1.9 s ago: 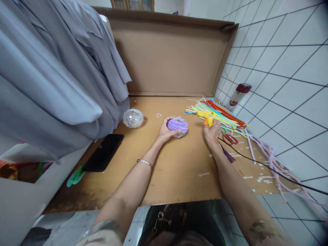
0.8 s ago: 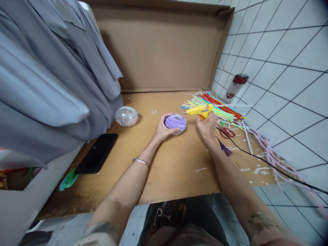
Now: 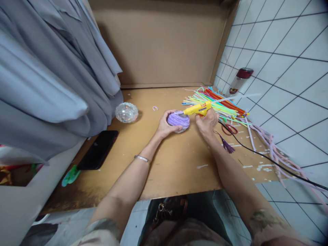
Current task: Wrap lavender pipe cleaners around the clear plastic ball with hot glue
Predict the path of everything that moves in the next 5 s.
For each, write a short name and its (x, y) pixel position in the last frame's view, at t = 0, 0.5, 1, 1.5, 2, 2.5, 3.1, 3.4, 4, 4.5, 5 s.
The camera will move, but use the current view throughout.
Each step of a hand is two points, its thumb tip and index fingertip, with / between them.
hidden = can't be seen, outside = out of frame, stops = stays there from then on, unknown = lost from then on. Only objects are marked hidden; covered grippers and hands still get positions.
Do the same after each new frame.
yellow hot glue gun: (199, 109) (198, 109) (205, 109) (201, 117) (205, 122) stops
right hand: (198, 115)/(201, 110) (198, 115)/(200, 111) (201, 116)/(208, 113) (199, 121)/(207, 118) (180, 122)/(179, 110) (179, 119)/(179, 112) (182, 115)/(180, 116) (182, 115)/(180, 116) (179, 118)/(178, 116) (183, 120)/(182, 112) (192, 113)/(191, 110)

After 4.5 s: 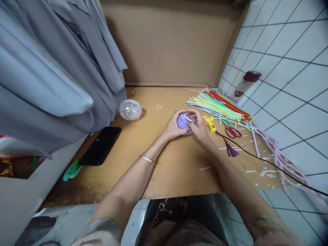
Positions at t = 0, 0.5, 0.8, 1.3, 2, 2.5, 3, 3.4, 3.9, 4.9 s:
yellow hot glue gun: (210, 123) (210, 123) (210, 123) (210, 123) (210, 123) (210, 123) (210, 123) (203, 119) stops
right hand: (188, 121)/(187, 112) (197, 114)/(195, 111) (191, 115)/(189, 112) (189, 116)/(187, 110) (186, 118)/(188, 109) (188, 113)/(187, 116) (188, 113)/(187, 114) (209, 115)/(210, 116) (203, 122)/(214, 120) (203, 122)/(212, 120)

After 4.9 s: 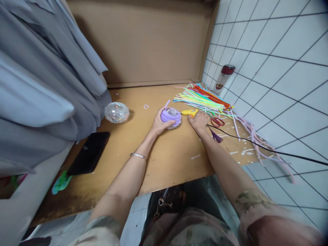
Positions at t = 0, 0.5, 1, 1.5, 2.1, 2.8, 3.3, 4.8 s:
yellow hot glue gun: (191, 113) (190, 113) (191, 113) (192, 114) (196, 105) (178, 93) stops
right hand: (190, 116)/(198, 114) (191, 116)/(198, 113) (190, 116)/(197, 114) (190, 116)/(197, 115) (195, 111)/(201, 107) (182, 97)/(182, 91) (182, 95)/(183, 90) (183, 97)/(183, 94)

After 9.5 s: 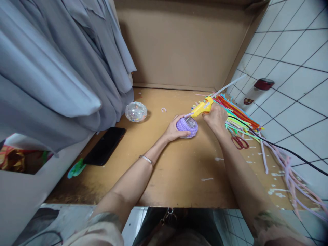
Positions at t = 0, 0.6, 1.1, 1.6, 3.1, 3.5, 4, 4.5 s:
yellow hot glue gun: (203, 107) (210, 124) (205, 126) (216, 134) stops
left hand: (191, 135)/(187, 117) (192, 133)/(187, 117) (192, 133)/(189, 117) (192, 134)/(190, 118) (192, 134)/(190, 119) (192, 134)/(190, 118) (190, 131)/(189, 118) (184, 120)/(186, 120)
right hand: (205, 112)/(206, 109) (208, 128)/(216, 125) (201, 123)/(207, 118) (193, 119)/(189, 121) (191, 123)/(187, 124) (191, 124)/(188, 126) (191, 125)/(187, 126) (188, 127)/(184, 129)

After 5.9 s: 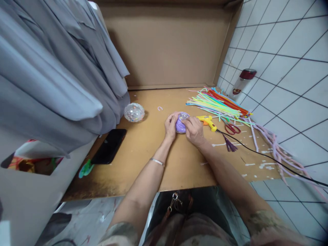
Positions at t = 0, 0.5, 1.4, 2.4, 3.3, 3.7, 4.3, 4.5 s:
left hand: (177, 113)/(180, 114) (177, 115)/(181, 115) (176, 114)/(180, 115) (179, 114)/(181, 114) (179, 115)/(180, 112) (180, 115)/(183, 115) (192, 128)/(185, 114) (192, 128)/(185, 113)
right hand: (186, 124)/(179, 123) (185, 124)/(180, 123) (186, 123)/(180, 123) (185, 123)/(180, 123) (186, 123)/(180, 122) (188, 122)/(181, 121) (191, 120)/(184, 119) (192, 121)/(184, 118)

